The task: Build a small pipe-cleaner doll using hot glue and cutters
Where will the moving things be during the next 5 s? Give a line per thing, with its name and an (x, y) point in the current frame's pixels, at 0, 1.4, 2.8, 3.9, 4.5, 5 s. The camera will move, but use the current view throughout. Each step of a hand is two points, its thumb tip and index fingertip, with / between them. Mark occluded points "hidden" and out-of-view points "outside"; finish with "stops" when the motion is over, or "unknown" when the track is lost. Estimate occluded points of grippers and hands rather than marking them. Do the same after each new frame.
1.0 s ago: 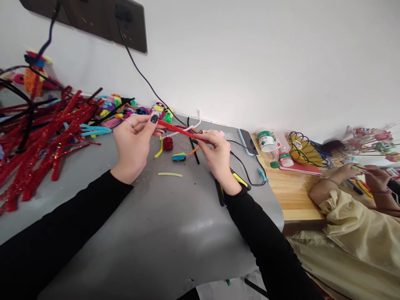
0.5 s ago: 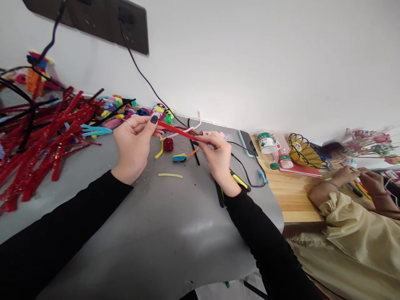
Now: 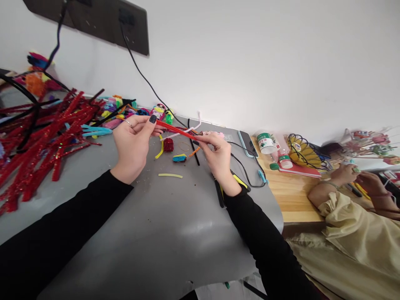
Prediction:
red pipe cleaner bundle: (180, 132) (179, 142) (179, 142) (196, 155) (187, 141) (176, 139)
left hand: (155, 118)/(155, 119) (183, 136)/(174, 142) (175, 127)/(178, 140) (186, 149)/(193, 148) (187, 147)/(184, 147) (177, 135)/(172, 139)
right hand: (199, 140)/(192, 140) (190, 147)/(180, 146) (191, 146)/(183, 145) (191, 146)/(187, 149) (190, 142)/(192, 141) (193, 146)/(188, 147)

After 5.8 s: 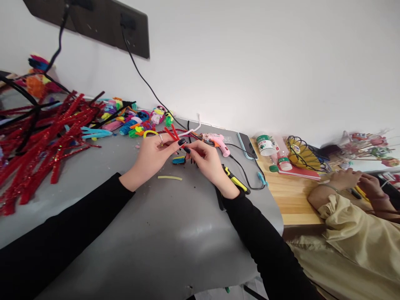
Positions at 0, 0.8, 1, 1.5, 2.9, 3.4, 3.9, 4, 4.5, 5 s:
red pipe cleaner bundle: (179, 140) (177, 141) (177, 141) (180, 141) (178, 142) (185, 150) (191, 152) (195, 154) (187, 137) (184, 140)
left hand: (185, 142)/(181, 148) (186, 140)/(183, 145) (187, 140)/(182, 146) (185, 140)/(180, 143) (185, 142)/(179, 152) (187, 150)/(191, 150) (181, 147)/(192, 141) (182, 148)/(192, 148) (178, 144)/(182, 141) (178, 146)/(179, 149)
right hand: (185, 147)/(184, 150) (189, 148)/(185, 146) (189, 146)/(187, 146) (187, 145)/(187, 149) (189, 149)/(191, 153) (190, 150)/(195, 154) (190, 145)/(190, 147) (187, 148)/(188, 148) (189, 146)/(191, 144) (190, 144)/(193, 143)

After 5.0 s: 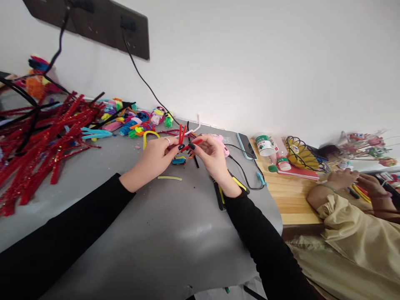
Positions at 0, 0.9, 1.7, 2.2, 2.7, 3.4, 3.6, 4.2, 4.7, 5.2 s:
red pipe cleaner bundle: (184, 141) (191, 148) (194, 148) (193, 148) (194, 150) (195, 150) (195, 150) stops
left hand: (178, 146)/(179, 150) (185, 155)/(182, 164) (188, 156)/(187, 161) (188, 155)/(185, 161) (188, 158)/(184, 165) (192, 160)/(181, 167) (190, 159)/(182, 168) (189, 162)/(186, 171) (188, 163)/(185, 172) (194, 156)/(188, 166)
right hand: (190, 145)/(193, 144) (191, 147)/(196, 145) (194, 143)/(197, 131) (198, 139)/(195, 137) (199, 139)/(198, 141) stops

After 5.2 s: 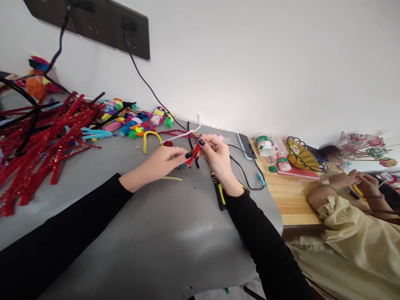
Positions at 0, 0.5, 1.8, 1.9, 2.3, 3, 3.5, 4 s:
red pipe cleaner bundle: (194, 153) (191, 146) (184, 141) stops
left hand: (194, 156)/(188, 166) (192, 155)/(187, 155) (178, 145)/(180, 144) (177, 144)/(179, 143) (172, 142)/(176, 141) (175, 142)/(178, 141) (177, 145)/(174, 153) (174, 140)/(176, 145)
right hand: (199, 140)/(198, 143) (193, 143)/(193, 137) (188, 146)/(191, 146) (188, 146)/(191, 145) (190, 146)/(188, 149) (188, 150)/(183, 148) (190, 149)/(184, 152) (190, 141)/(187, 158)

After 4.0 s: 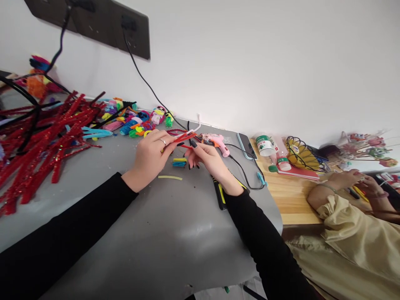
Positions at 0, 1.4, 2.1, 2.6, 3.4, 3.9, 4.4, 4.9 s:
red pipe cleaner bundle: (183, 141) (180, 140) (181, 140) (189, 147) (182, 139) (186, 150) (181, 148) (181, 146)
left hand: (174, 140)/(176, 145) (172, 139)/(172, 147) (172, 139)/(172, 147) (181, 144)/(183, 149) (175, 140)/(176, 147) (181, 147)/(184, 151) (181, 146)/(177, 150) (175, 138)/(176, 147)
right hand: (191, 141)/(187, 158) (194, 146)/(189, 153) (192, 143)/(188, 149) (188, 148)/(187, 159) (187, 146)/(185, 152) (190, 146)/(189, 151) (190, 148)/(190, 154) (191, 150)/(194, 155)

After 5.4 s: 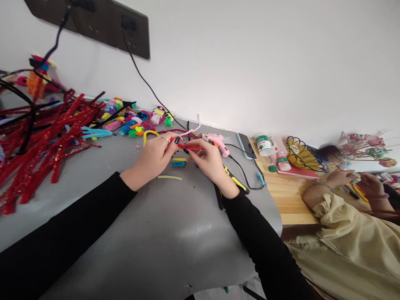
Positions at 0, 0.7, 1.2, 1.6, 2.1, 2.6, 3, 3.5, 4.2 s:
pink hot glue gun: (216, 140) (216, 140) (216, 140) (216, 140) (215, 140) (218, 130) (219, 128) (217, 126) (249, 120)
orange pipe cleaner: hidden hidden hidden hidden (195, 150) (195, 150) (195, 150) (195, 150) (212, 138)
left hand: (174, 140)/(179, 143) (182, 145)/(183, 144) (182, 143)/(177, 147) (181, 144)/(176, 148) (179, 144)/(176, 149) (176, 146)/(173, 149) (177, 144)/(174, 148) (176, 146)/(173, 150) (176, 150)/(173, 153)
right hand: (187, 150)/(184, 146) (186, 151)/(181, 152) (183, 152)/(180, 153) (181, 154)/(180, 153) (213, 145)/(220, 144) (219, 139)/(224, 134) (221, 137)/(226, 130) (219, 136)/(225, 133) (245, 129)/(248, 129)

